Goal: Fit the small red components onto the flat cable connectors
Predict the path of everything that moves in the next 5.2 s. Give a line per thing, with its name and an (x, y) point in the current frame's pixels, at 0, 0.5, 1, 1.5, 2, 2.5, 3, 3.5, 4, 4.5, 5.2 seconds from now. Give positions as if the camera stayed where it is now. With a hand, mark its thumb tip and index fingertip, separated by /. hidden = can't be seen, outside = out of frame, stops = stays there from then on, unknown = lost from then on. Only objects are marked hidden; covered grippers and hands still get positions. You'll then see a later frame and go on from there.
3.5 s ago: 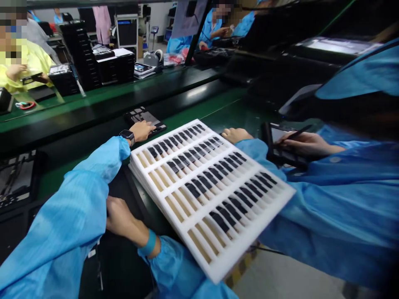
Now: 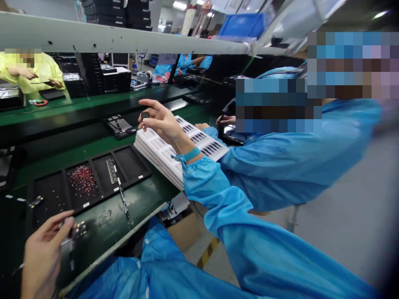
flat cable with small connector board: (75, 233) (80, 197) (86, 195) (89, 197) (92, 198) (94, 199) (88, 199) (92, 198) (93, 198) (93, 199) (91, 202)
left hand: (80, 213)/(77, 210) (81, 187)/(81, 182) (86, 186)/(87, 183) (89, 187)/(89, 184) (94, 188)/(95, 187) (98, 187)/(97, 189) (89, 187)/(91, 186) (91, 187)/(93, 186) (93, 187)/(92, 186) (92, 188)/(92, 186) (96, 190)/(94, 190)
right hand: (141, 122)/(142, 113) (87, 183)/(94, 181) (91, 185)/(94, 184) (92, 187)/(96, 185) (91, 189)/(97, 187) (94, 188)/(97, 187) (93, 186)/(96, 187) (94, 190)/(97, 192) (95, 190)/(98, 192) (93, 195)/(98, 194) (92, 199)/(99, 200)

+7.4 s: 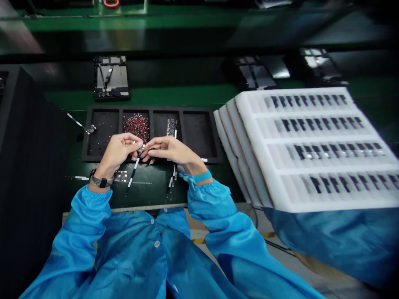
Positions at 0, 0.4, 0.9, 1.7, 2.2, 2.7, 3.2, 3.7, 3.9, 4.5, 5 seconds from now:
flat cable with small connector board: (139, 157) (138, 154) (128, 144) (92, 116) (96, 124) (130, 128) (133, 131) (133, 133) stops
left hand: (150, 145)/(142, 144) (146, 143)/(139, 142) (126, 134)/(122, 133) (95, 122)/(92, 116) (106, 124)/(101, 121) (134, 133)/(125, 132) (138, 137)/(130, 134) (139, 137)/(130, 135) (139, 137)/(130, 135) (141, 139)/(131, 137) (142, 139)/(131, 138)
right hand: (148, 153)/(144, 151) (143, 146)/(143, 145) (147, 130)/(146, 130) (129, 118)/(132, 115) (140, 133)/(140, 134) (139, 137)/(139, 141) (137, 141)/(140, 145) (137, 142)/(140, 145) stops

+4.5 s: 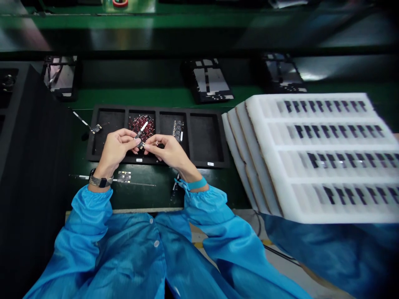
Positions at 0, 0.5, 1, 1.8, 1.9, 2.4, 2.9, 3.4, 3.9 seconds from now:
flat cable with small connector board: (140, 137) (141, 136) (151, 126) (222, 67) (225, 62) (152, 80) stops
left hand: (148, 140)/(136, 138) (148, 140)/(136, 138) (142, 131)/(132, 131) (197, 88)/(196, 91) (193, 86)/(194, 87) (121, 161)/(119, 155) (126, 179)/(127, 175) (134, 178)/(132, 179) (133, 176)/(133, 177)
right hand: (142, 146)/(145, 148) (143, 145)/(145, 147) (159, 141)/(159, 136) (213, 120)/(210, 115) (212, 120)/(208, 114) (201, 124)/(199, 123) (160, 138)/(161, 135) (166, 136)/(164, 136) (163, 139)/(161, 141)

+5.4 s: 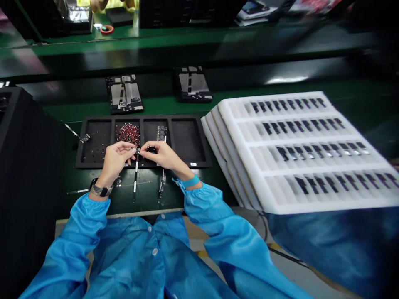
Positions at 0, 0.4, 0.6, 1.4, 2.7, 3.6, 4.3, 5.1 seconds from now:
flat cable with small connector board: (137, 159) (136, 160) (135, 160) (136, 163) (79, 135) (88, 132) (112, 139) (117, 141)
left hand: (140, 150)/(135, 148) (139, 150)/(133, 149) (141, 151)/(134, 150) (142, 152)/(135, 152) (86, 135)/(80, 131) (93, 136)/(89, 129) (118, 142)/(113, 140) (125, 144)/(120, 142)
right hand: (139, 153)/(140, 156) (139, 153)/(140, 156) (139, 154)/(140, 156) (137, 157)/(140, 158) (124, 152)/(124, 153) (121, 148)/(123, 146) (125, 149)/(127, 152) (127, 149)/(129, 152)

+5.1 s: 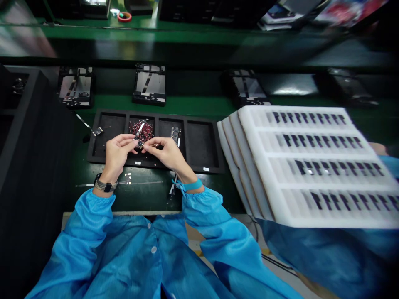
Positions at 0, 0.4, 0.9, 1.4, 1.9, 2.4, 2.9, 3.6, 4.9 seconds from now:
flat cable with small connector board: (139, 137) (140, 137) (141, 141) (142, 143) (123, 99) (123, 80) stops
flat cable with small connector board: (127, 179) (127, 179) (127, 179) (127, 179) (127, 179) (127, 179) (123, 178) (123, 179) (138, 155)
left hand: (141, 141)/(135, 138) (142, 141)/(136, 139) (145, 144)/(136, 142) (144, 146)/(136, 143) (118, 105)/(117, 96) (122, 99)/(124, 97) (127, 178)/(128, 174) (126, 181)/(127, 181) (145, 146)/(136, 144)
right hand: (143, 147)/(143, 150) (143, 146)/(144, 150) (143, 149)/(144, 150) (142, 150)/(144, 152) (161, 138)/(159, 131) (160, 131)/(162, 131) (157, 135)/(159, 135) (151, 141)/(151, 144) (146, 150)/(147, 152)

